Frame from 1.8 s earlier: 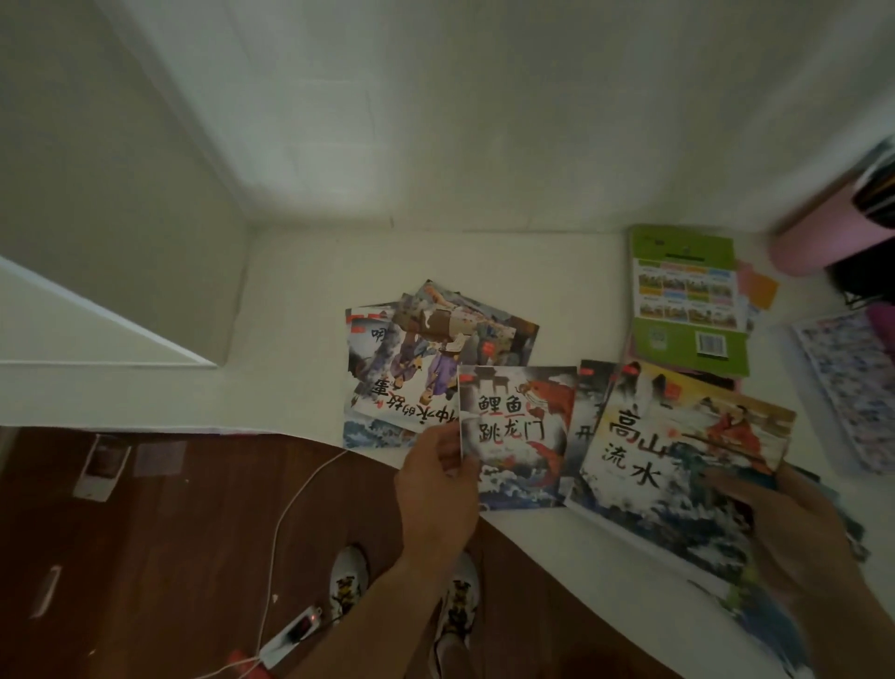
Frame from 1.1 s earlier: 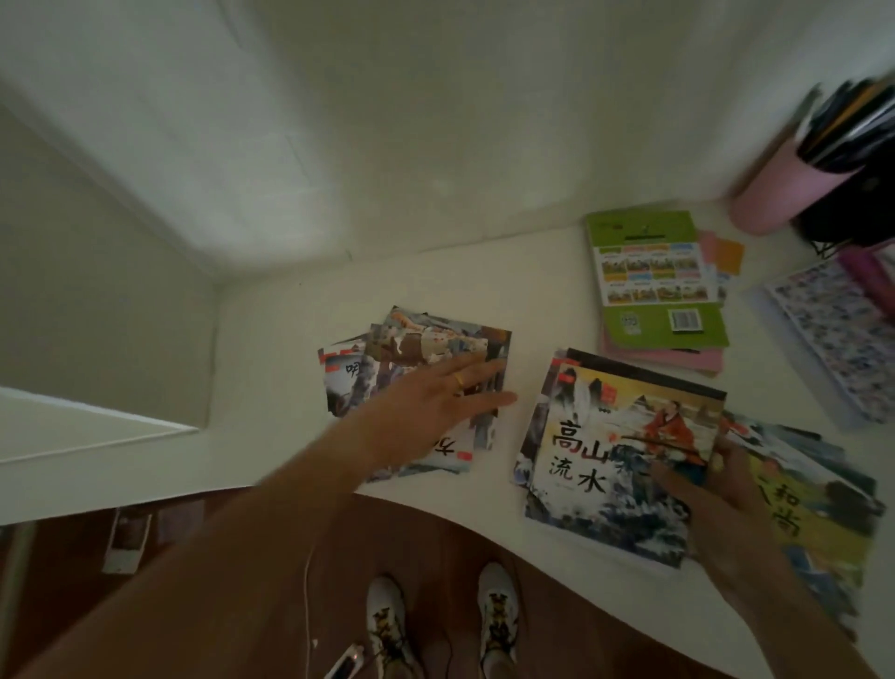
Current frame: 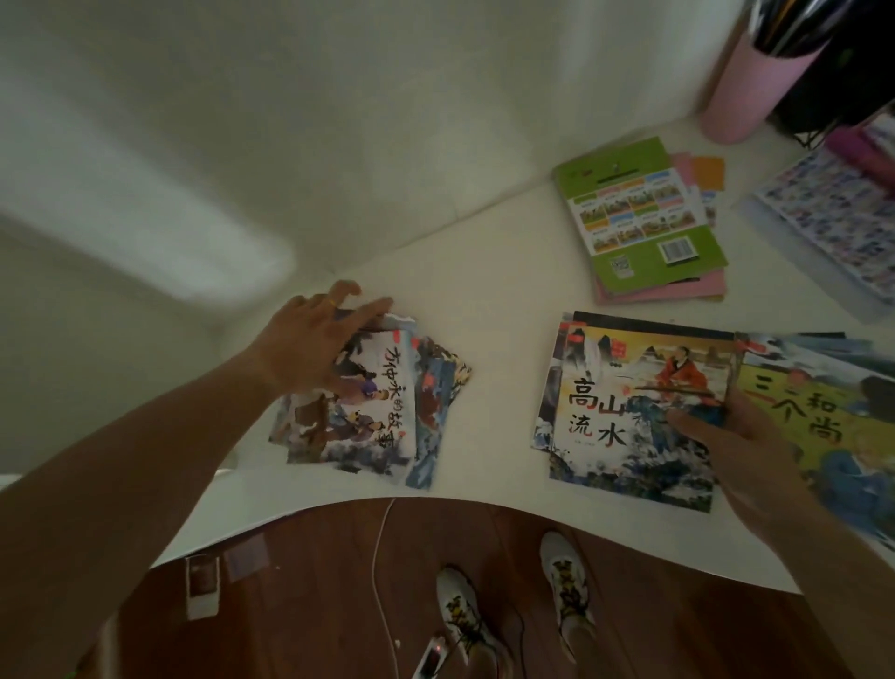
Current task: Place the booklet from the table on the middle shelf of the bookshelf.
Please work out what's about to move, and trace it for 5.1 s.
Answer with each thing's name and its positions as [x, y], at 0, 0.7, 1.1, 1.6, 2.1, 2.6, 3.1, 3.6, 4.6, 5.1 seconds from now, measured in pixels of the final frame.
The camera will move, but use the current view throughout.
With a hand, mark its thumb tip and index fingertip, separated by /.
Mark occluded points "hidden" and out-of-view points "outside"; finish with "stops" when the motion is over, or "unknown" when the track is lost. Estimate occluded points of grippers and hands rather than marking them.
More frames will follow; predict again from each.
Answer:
stack of booklets with red-robed musician cover (高山流水): [640, 410] [516, 440] [511, 440] [500, 426] [584, 403] [537, 402] [614, 388] [525, 397] [496, 406] [519, 373]
booklet with purple-robed figure cover: [357, 399] [378, 427] [384, 446] hidden hidden hidden hidden hidden hidden hidden
booklet with tiger fight cover: hidden hidden hidden hidden [449, 417] [494, 501] hidden hidden hidden hidden
booklet with Mulan warrior cover: hidden hidden hidden [346, 391] [346, 391] [391, 385] [400, 388] [413, 382] hidden hidden
booklet with Nezha sea cover: [330, 421] [330, 421] [330, 421] [330, 421] [330, 421] [330, 421] [330, 421] [330, 421] [391, 463] [419, 407]
booklets with white illustrated cover (愚公移山): [445, 385] [445, 385] [445, 385] [445, 385] [445, 385] [445, 385] [445, 385] [445, 385] [445, 385] [394, 389]
left hand: [374, 393]/[382, 297] [370, 424]/[373, 422] [396, 436]/[393, 438] [412, 416]/[410, 411] [408, 397]/[401, 409] [441, 417]/[437, 415] [407, 407]/[413, 399] [461, 421]/[464, 432] [391, 418]/[395, 389] [392, 423]/[319, 403]
right hand: [665, 409]/[670, 385] [540, 428]/[540, 394] [533, 431]/[534, 401] [524, 426]/[527, 387] [608, 399]/[623, 379] [571, 393]/[575, 364] [643, 385]/[631, 379] [570, 388]/[561, 373] [518, 407]/[527, 382] [544, 356]/[542, 358]

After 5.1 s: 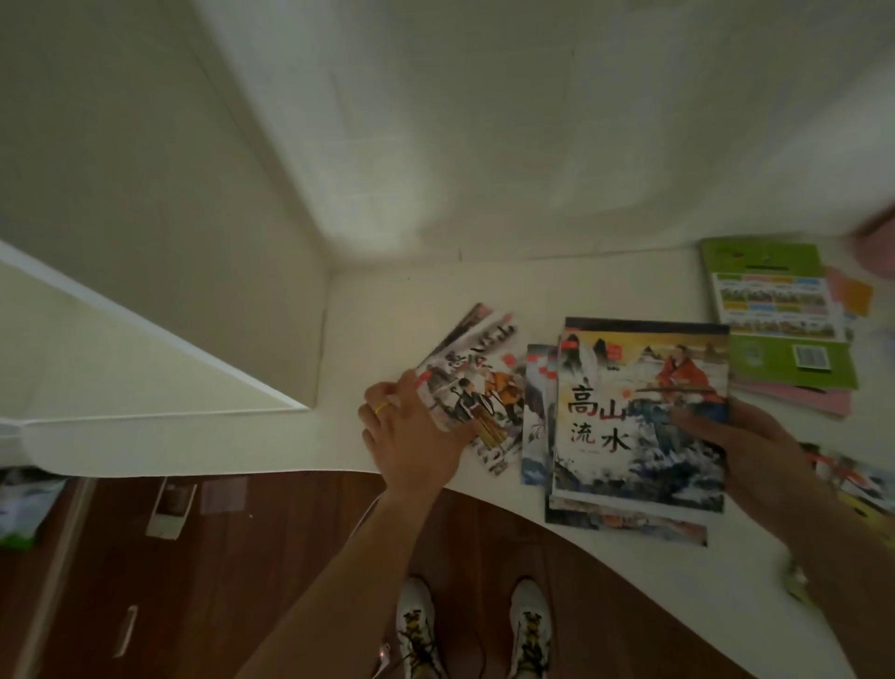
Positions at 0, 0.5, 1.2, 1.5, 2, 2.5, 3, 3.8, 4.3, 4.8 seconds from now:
stack of booklets with red-robed musician cover (高山流水): [639, 420] [602, 420] [680, 375] [677, 411] [666, 413] [688, 423] hidden hidden hidden hidden
booklets with white illustrated cover (愚公移山): [475, 389] [507, 382] hidden hidden hidden hidden hidden hidden hidden hidden
left hand: [482, 422]/[414, 377] [481, 413]/[479, 394] [599, 398]/[600, 353] [637, 414]/[615, 351] [627, 363]/[619, 381] [650, 334]/[644, 373] unknown
right hand: [672, 412]/[671, 414] [631, 407]/[632, 393] [681, 399]/[701, 371] [674, 429]/[706, 383] [749, 393]/[709, 404] [687, 432]/[699, 394] unknown

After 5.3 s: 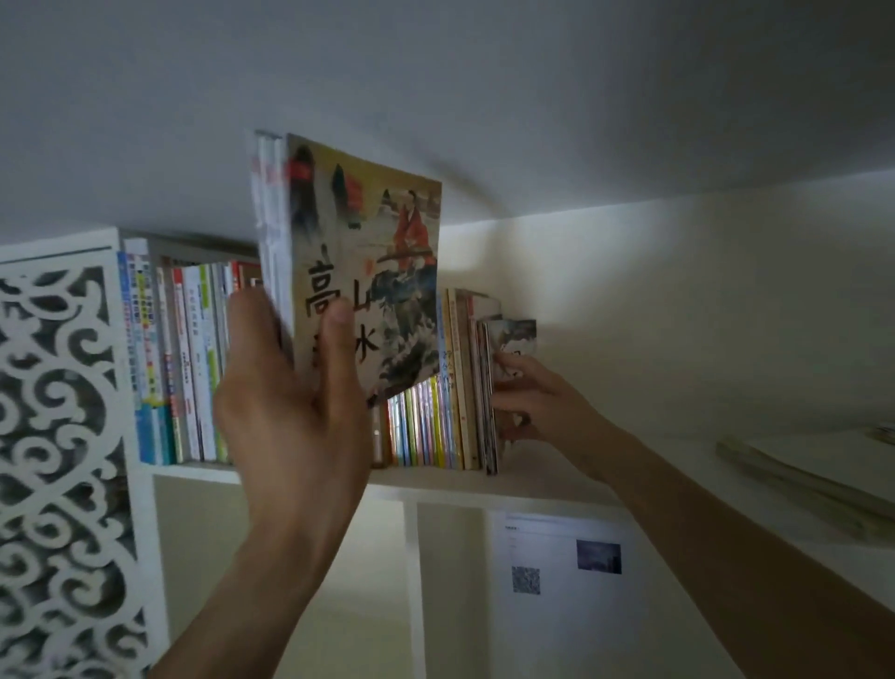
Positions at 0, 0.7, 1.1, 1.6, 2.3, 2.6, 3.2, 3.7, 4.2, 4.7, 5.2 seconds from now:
stack of booklets with red-robed musician cover (高山流水): [352, 266] [516, 357] [510, 367] [511, 362] [511, 378] [512, 380] [503, 385] stops
bunch of booklets with white QR-code back: [503, 392] [486, 354] [487, 384] stops
bunch of booklets with orange sun cover: outside outside outside outside outside outside outside outside [834, 412] [685, 376] [668, 391]
left hand: [334, 303]/[306, 336] [522, 377]/[504, 381] [513, 419]/[484, 414] [516, 416]/[502, 426] [540, 428]/[489, 463] [538, 444]/[495, 478] outside/[847, 446] outside [795, 351]/[842, 400] [624, 406]/[623, 368] [582, 375]/[589, 363]
right hand: [489, 400]/[481, 360] [530, 414]/[537, 370] [502, 382]/[503, 352] [476, 391]/[496, 309] [493, 406]/[529, 334] [510, 405]/[542, 340] outside outside outside [735, 374]/[782, 375] [720, 394]/[737, 375]

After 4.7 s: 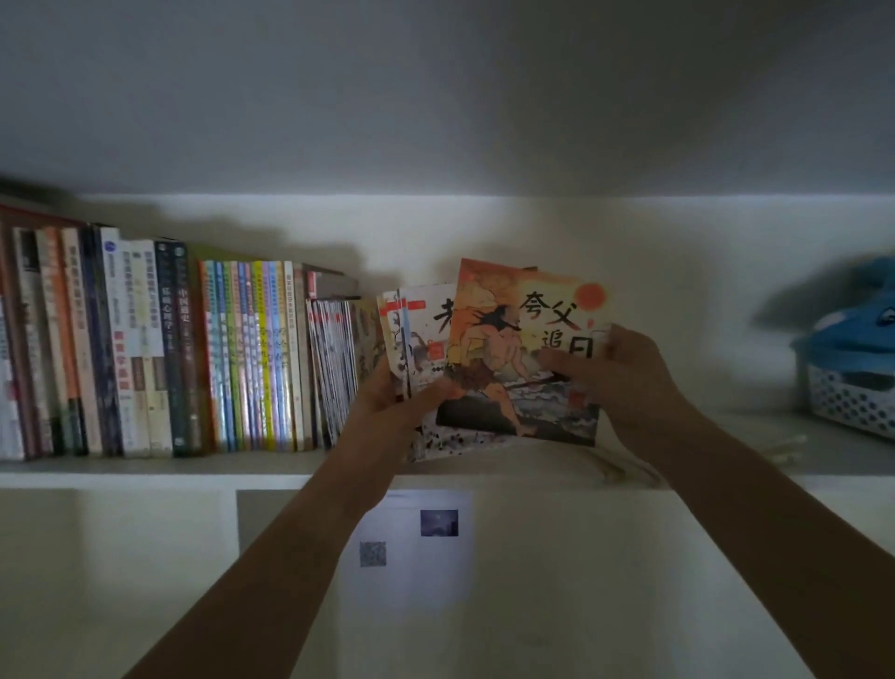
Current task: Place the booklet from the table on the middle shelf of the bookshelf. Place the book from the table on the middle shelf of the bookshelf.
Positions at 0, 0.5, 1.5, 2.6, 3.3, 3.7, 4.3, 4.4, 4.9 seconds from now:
bunch of booklets with orange sun cover: [503, 357] [490, 370] [380, 346] [378, 372] stops
pair of cream textbooks: [741, 451] [741, 451] [741, 451] [741, 451] [685, 443] [668, 421] [528, 351] [526, 353] [515, 345]
left hand: [444, 384]/[447, 349] [411, 355]/[419, 344] [382, 356]/[338, 307] [589, 403]/[566, 356] [640, 470]/[623, 412] [621, 451]/[621, 386] [475, 353]/[472, 337] [487, 351]/[477, 334] [493, 352]/[472, 332]
right hand: [534, 356]/[567, 356] [525, 373]/[540, 357] [408, 364]/[394, 351] [679, 369]/[682, 353] [758, 456]/[784, 467] [701, 381]/[710, 378] [544, 360]/[544, 338] [546, 378]/[544, 346] [541, 386]/[539, 352]

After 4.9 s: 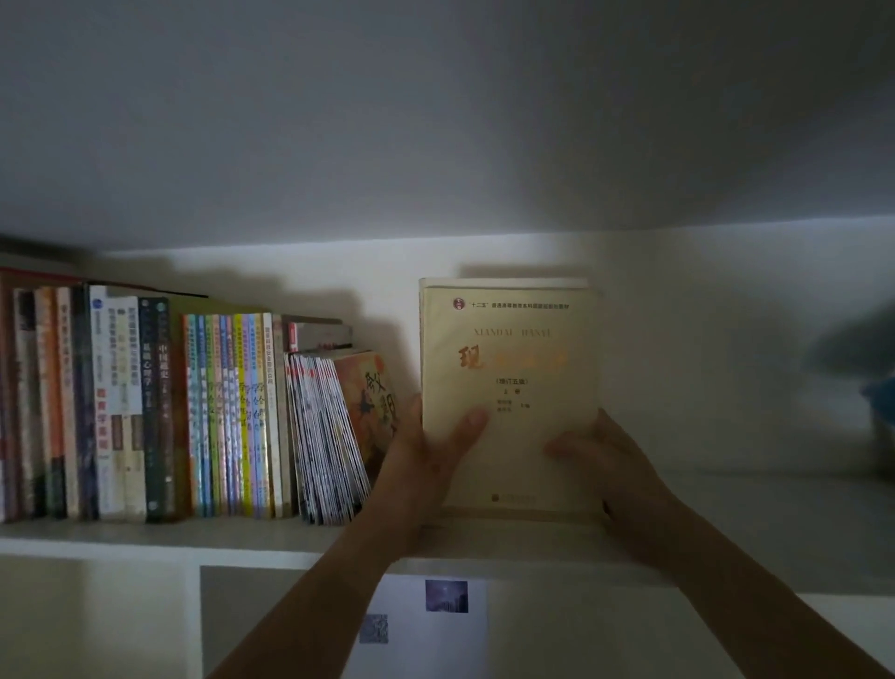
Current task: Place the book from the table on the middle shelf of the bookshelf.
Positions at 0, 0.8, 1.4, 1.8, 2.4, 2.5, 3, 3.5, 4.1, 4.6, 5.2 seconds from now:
pair of cream textbooks: [512, 400] [526, 392] [493, 388] [457, 365] outside outside outside outside outside outside outside
bunch of books with dark and pastel spines: [204, 414] [204, 414] [204, 414] [204, 414] [204, 414] [204, 414] [204, 414] [204, 414] [204, 414] [207, 415] [245, 416]
left hand: [485, 410]/[465, 384] [506, 430]/[455, 410] [492, 449]/[460, 394] [396, 426]/[341, 367] outside outside outside outside outside outside outside
right hand: [545, 448]/[544, 406] [558, 448]/[535, 428] [518, 358]/[476, 395] [482, 355]/[444, 410] [151, 383]/[241, 300] [152, 390]/[239, 303] [167, 407]/[242, 304] [127, 391]/[254, 297] [70, 506]/[188, 370] [80, 492]/[183, 365] [143, 478]/[210, 360]

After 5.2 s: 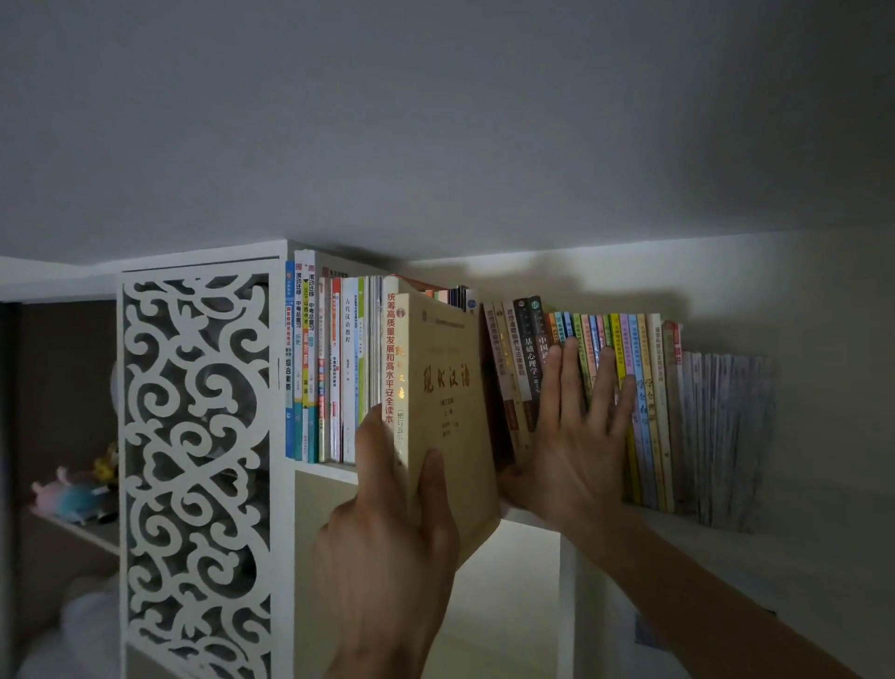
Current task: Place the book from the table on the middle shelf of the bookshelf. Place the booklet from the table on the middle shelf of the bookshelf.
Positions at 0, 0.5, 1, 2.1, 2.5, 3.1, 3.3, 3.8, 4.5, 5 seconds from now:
pair of cream textbooks: [441, 420] [482, 396] [512, 343] [487, 343] [490, 361] [490, 361] [490, 361] [490, 361] hidden hidden
bunch of books with dark and pastel spines: [580, 406] [615, 401] [636, 402] [608, 400] [598, 395] [612, 402] [624, 399] [659, 438] hidden hidden
left hand: [444, 456]/[393, 415] [482, 432]/[436, 392] [510, 387]/[473, 349] [495, 379]/[467, 334] [494, 394]/[443, 350] [540, 452]/[507, 404] [643, 473]/[590, 399] outside outside unknown
right hand: [499, 451]/[564, 353] [505, 358]/[564, 253] [532, 360]/[589, 303] [499, 354]/[527, 282] [499, 332]/[552, 290] [554, 410]/[591, 341] [661, 454]/[691, 393] outside unknown

